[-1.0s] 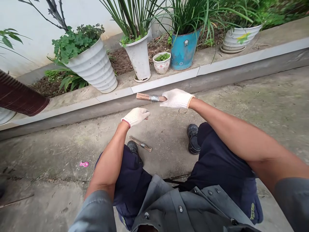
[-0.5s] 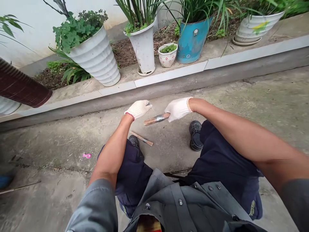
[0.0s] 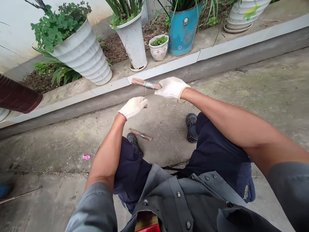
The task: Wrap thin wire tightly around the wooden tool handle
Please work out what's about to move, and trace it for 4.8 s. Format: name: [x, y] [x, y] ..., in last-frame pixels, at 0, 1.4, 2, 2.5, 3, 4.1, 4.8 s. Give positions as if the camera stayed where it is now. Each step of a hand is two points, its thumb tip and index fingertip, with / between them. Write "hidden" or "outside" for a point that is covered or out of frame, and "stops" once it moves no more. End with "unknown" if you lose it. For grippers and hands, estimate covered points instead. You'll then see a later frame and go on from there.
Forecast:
wooden handle with thick wire coil: [150, 85] [157, 114] [150, 88] [158, 124] [149, 87] [150, 90] [152, 94]
thin wooden stick with a little wire: [141, 135] [140, 137] [142, 136] [141, 135] [139, 137] [136, 139] [137, 139]
left hand: [147, 101]/[146, 109] [147, 104]/[145, 109] [149, 109]/[146, 115] [149, 106]/[145, 112] [151, 112]/[148, 118] [149, 112]/[147, 117] [151, 112]/[151, 116]
right hand: [155, 94]/[161, 92] [164, 119]/[168, 116] [157, 99]/[162, 96] [168, 125]/[172, 121] [154, 97]/[161, 98] [154, 103]/[161, 102] [159, 100]/[166, 97]

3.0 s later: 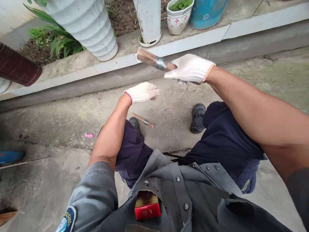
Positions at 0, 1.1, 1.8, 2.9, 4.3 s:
wooden handle with thick wire coil: [161, 64] [163, 67] [163, 74] [166, 60] [165, 105]
right hand: [165, 77]/[172, 79] [165, 83]/[173, 83] [170, 82]/[178, 79] [171, 77]/[179, 78] [177, 108]/[182, 105]

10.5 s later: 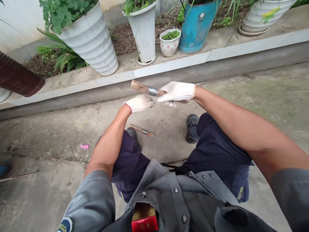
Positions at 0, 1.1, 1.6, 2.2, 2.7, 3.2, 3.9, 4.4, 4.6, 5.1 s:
wooden handle with thick wire coil: [152, 91] [156, 116] [156, 115] [160, 109] [157, 86] [164, 116] [158, 112] [155, 97] [154, 91] [162, 117]
thin wooden stick with a little wire: [142, 131] [141, 132] [141, 132] [139, 135] [139, 136] [141, 133] stops
left hand: [154, 104]/[150, 109] [152, 109]/[147, 111] [154, 111]/[147, 114] [157, 107]/[152, 111] [158, 106]/[155, 111] [154, 105]/[150, 110] [153, 108]/[150, 111] [158, 111]/[153, 114] [155, 111]/[150, 115] [156, 105]/[150, 109]
right hand: [155, 103]/[161, 102] [167, 123]/[168, 118] [168, 119]/[170, 116] [169, 110]/[167, 108] [162, 97]/[169, 96] [176, 120]/[176, 117] [168, 119]/[170, 114] unknown

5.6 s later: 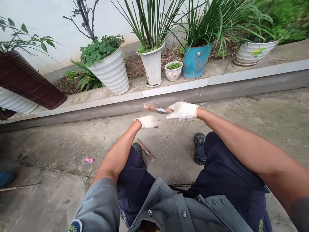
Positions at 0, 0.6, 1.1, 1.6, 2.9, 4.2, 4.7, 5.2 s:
wooden handle with thick wire coil: [161, 110] [161, 111] [161, 111] [170, 128] [163, 117] [161, 112] [165, 134] [162, 117]

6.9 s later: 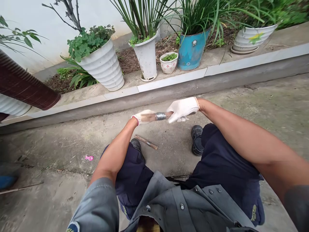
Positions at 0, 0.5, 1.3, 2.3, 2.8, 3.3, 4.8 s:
wooden handle with thick wire coil: [160, 116] [162, 113] [164, 131] [161, 132] [157, 107] [162, 131] [157, 106]
left hand: [159, 120]/[155, 121] [162, 120]/[156, 126] [159, 123]/[152, 124] [157, 116]/[154, 120] [161, 122]/[157, 127] [157, 120]/[153, 123] [161, 122]/[156, 128]
right hand: [168, 126]/[173, 121] [168, 121]/[169, 118] [176, 136]/[178, 131] [173, 138]/[176, 132] [167, 112]/[169, 110] [173, 137]/[175, 131] [166, 112]/[169, 109]

